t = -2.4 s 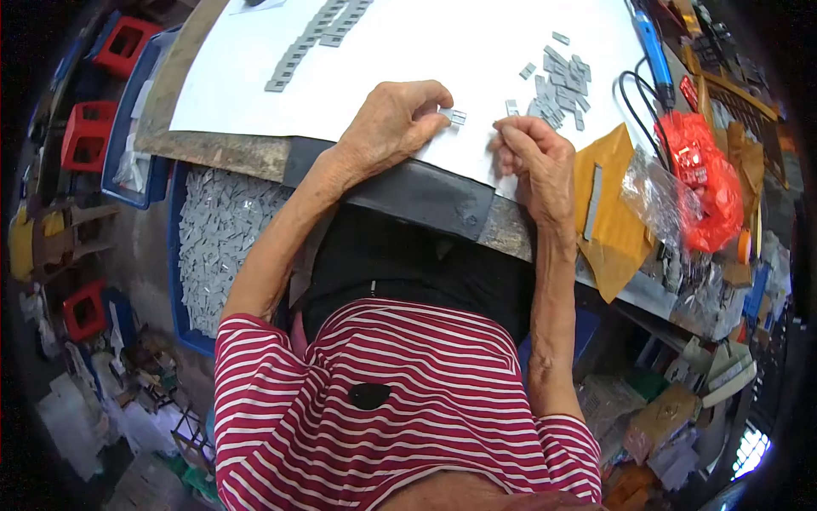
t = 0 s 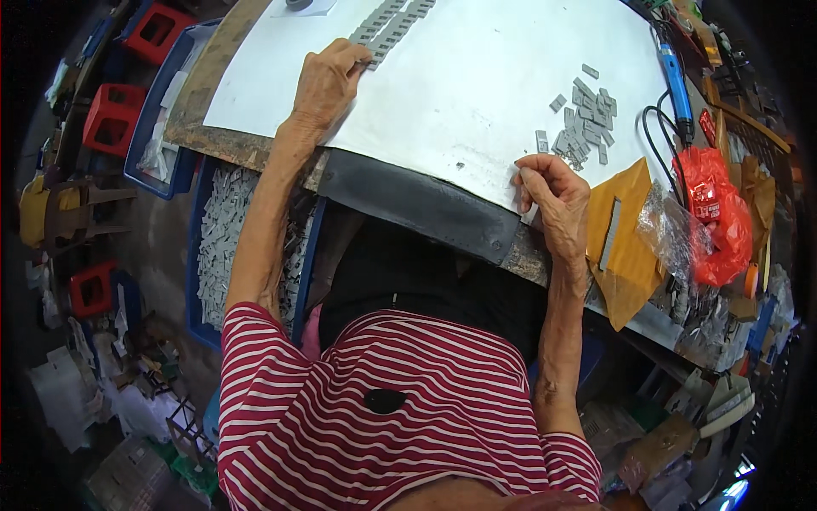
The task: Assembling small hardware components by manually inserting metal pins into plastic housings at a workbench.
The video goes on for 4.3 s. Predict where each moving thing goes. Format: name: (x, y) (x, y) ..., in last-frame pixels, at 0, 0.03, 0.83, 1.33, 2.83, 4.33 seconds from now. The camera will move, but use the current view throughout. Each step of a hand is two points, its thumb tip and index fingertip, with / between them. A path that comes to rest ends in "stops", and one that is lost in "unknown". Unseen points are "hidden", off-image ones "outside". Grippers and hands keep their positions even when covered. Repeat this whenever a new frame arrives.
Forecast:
gray plastic housing: (541, 141) (541, 141) (543, 142) (523, 142) (531, 155) (527, 173)
left hand: (358, 64)/(365, 54) (359, 64)/(366, 55) (530, 133)/(546, 128) (517, 138)/(518, 130) (522, 156)/(527, 147) (521, 166)/(526, 160)

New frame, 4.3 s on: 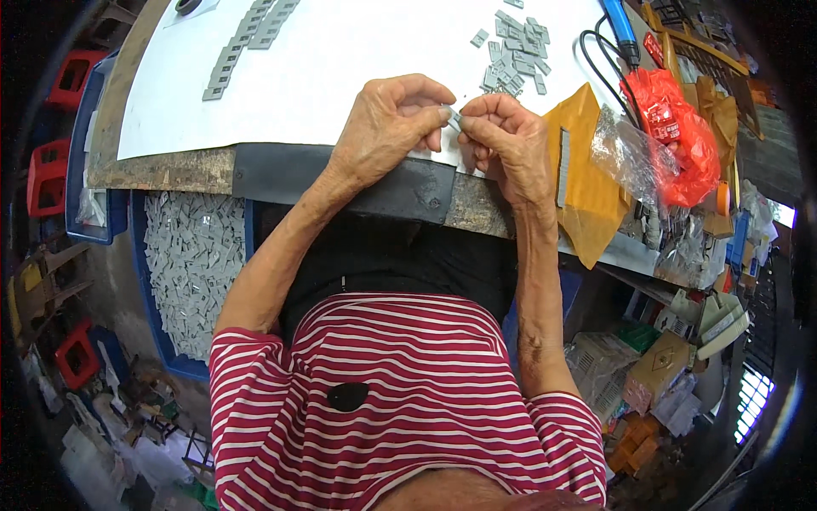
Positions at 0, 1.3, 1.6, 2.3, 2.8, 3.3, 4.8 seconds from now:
gray plastic housing: (453, 119) (435, 114) (361, 83) (342, 80) (347, 83) (376, 101) (398, 110)
small metal pin insert: (460, 121) (442, 115) (370, 83) (353, 79) (357, 82) (386, 100) (407, 109)
left hand: (445, 113)/(451, 105) (423, 115)/(423, 107) (356, 89)/(353, 80) (339, 90)/(337, 78) (343, 94)/(341, 81) (369, 111)/(368, 94) (395, 121)/(392, 100)

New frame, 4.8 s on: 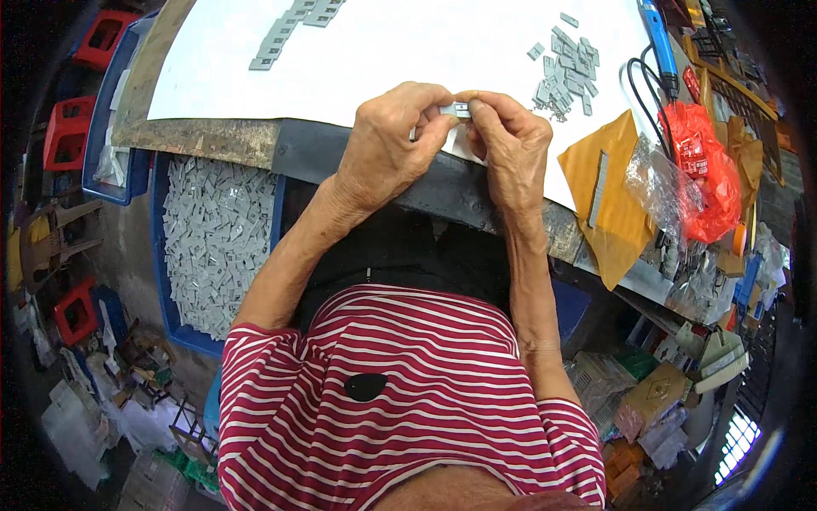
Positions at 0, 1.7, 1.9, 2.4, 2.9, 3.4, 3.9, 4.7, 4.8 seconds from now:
gray plastic housing: (457, 110) (314, 41) (316, 38) (316, 32) stops
gray plastic housing: (536, 51) (536, 51) (536, 51) (536, 51) (536, 51) (525, 42) (504, 51) (486, 115) (491, 119)
small metal pin insert: (463, 110) (318, 41) (320, 39) hidden hidden hidden hidden hidden hidden
left hand: (450, 120)/(451, 98) (306, 45)/(310, 33) (305, 41)/(308, 31) (308, 34)/(310, 25) (487, 42)/(494, 35) (520, 54)/(527, 38) (501, 61)/(504, 50) (479, 108)/(486, 101) (485, 111)/(489, 105)
right hand: (477, 103)/(459, 98) (468, 112)/(455, 100) (467, 114)/(456, 102) (465, 115)/(457, 104) (477, 151)/(481, 162) (574, 225)/(568, 231) (613, 157)/(615, 152) stops

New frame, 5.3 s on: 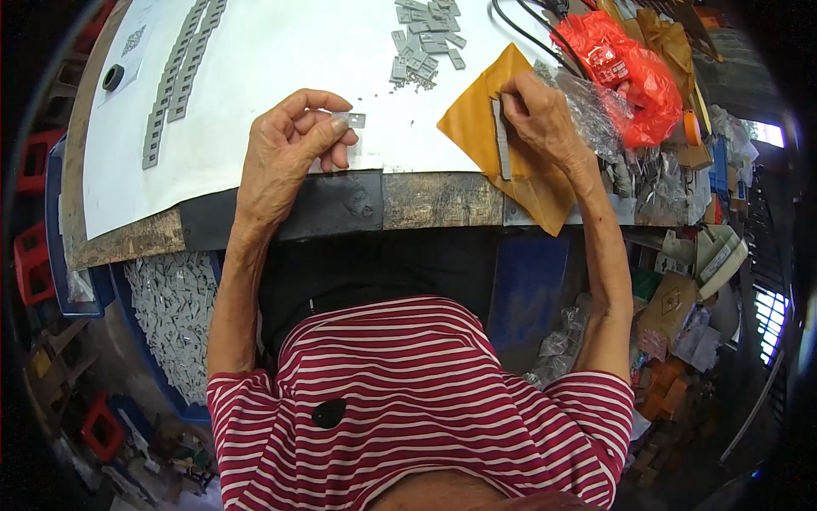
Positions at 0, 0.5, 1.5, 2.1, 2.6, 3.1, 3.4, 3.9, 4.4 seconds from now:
small metal pin insert: hidden (494, 93) (461, 112) (449, 113) (379, 122) (369, 124) (368, 128) (361, 129) (354, 128)
left hand: (345, 123)/(348, 109) (346, 124)/(353, 110) (349, 136)/(359, 122) (344, 132)/(355, 118) (339, 126)/(349, 112) (341, 130)/(352, 115) (340, 129)/(354, 117) (349, 133)/(358, 120) (337, 127)/(350, 119)
right hand: (511, 96)/(514, 92) (502, 92)/(500, 101) (471, 114)/(472, 108) (458, 110)/(455, 119) (387, 117)/(384, 123) (374, 122)/(377, 117) (372, 121)/(375, 114) (367, 122)/(371, 117) (360, 118)/(359, 117)

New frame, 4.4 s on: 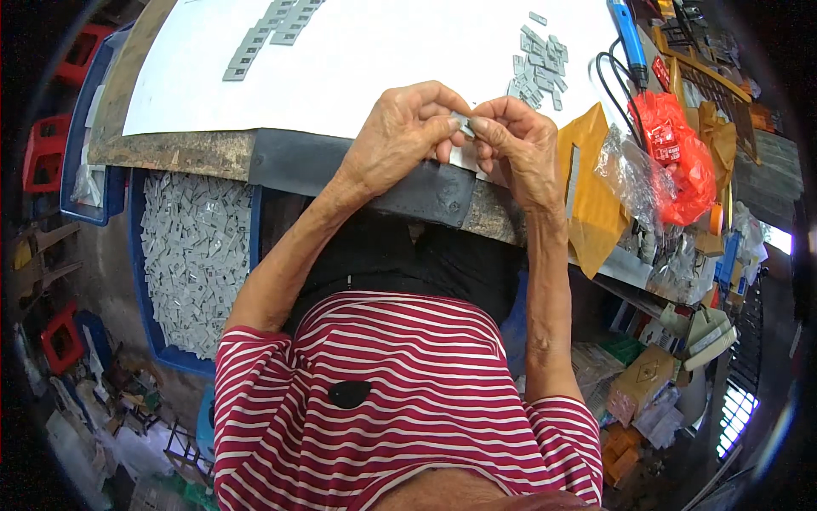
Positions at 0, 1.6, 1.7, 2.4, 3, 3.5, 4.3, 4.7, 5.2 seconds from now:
gray plastic housing: (463, 124) (291, 69) (290, 69) (283, 56) (275, 50) stops
gray plastic housing: hidden hidden hidden hidden hidden hidden (528, 88) (541, 93) (489, 143)
small metal pin insert: (467, 126) (298, 68) (298, 68) (286, 56) hidden hidden hidden hidden hidden
small metal pin insert: hidden hidden hidden hidden (547, 148) (545, 148) (554, 148) (565, 152) (520, 144)
left hand: (457, 120)/(466, 117) (283, 74)/(281, 60) (283, 74)/(281, 61) (274, 59)/(277, 48) (264, 51)/(269, 39) (412, 66)/(424, 60) (514, 92)/(516, 77) (522, 97)/(523, 86) (508, 144)/(508, 140)
right hand: (476, 121)/(472, 119) (457, 101)/(447, 105) (457, 101)/(448, 105) (480, 120)/(471, 121) (573, 169)/(571, 166) (550, 152)/(554, 149) (555, 154)/(558, 157) (568, 154)/(568, 154) (524, 148)/(532, 127)

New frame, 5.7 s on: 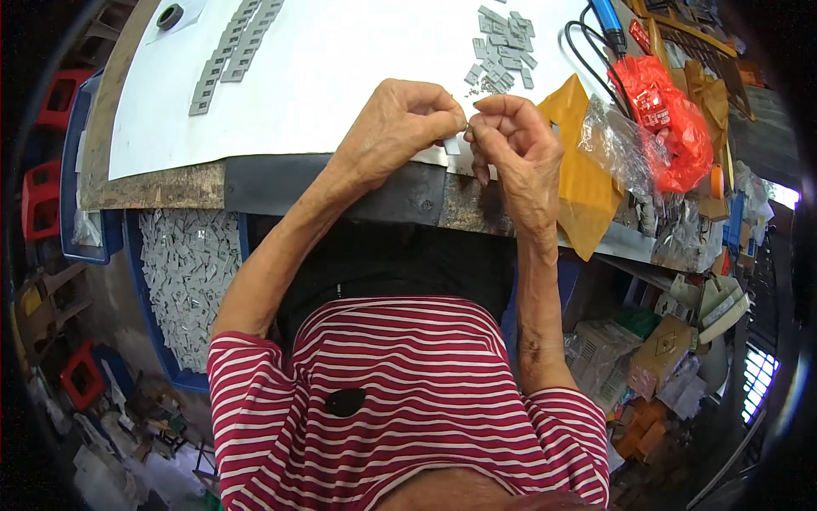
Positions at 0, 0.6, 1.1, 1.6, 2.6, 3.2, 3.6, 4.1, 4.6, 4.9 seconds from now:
gray plastic housing: (452, 146) (452, 146) (452, 146) (452, 146) (452, 146) (464, 119) (472, 116) (476, 133) (477, 143) (474, 148)
small metal pin insert: (467, 126) (462, 111) (468, 114) (458, 121) (462, 121) (469, 128) (476, 129) (484, 130) (484, 138) (481, 147)
left hand: (462, 122)/(461, 129) (454, 111)/(455, 116) (454, 117)/(465, 106) (447, 119)/(448, 121) (454, 119)/(453, 120) (459, 125)/(465, 105) (465, 126)/(470, 113) (458, 130)/(476, 115) (456, 144)/(470, 124) (459, 151)/(472, 128)
right hand: (478, 124)/(479, 108) (483, 106)/(472, 110) (483, 114)/(471, 127) (468, 119)/(464, 133) (468, 122)/(467, 130) (476, 125)/(470, 133) unknown

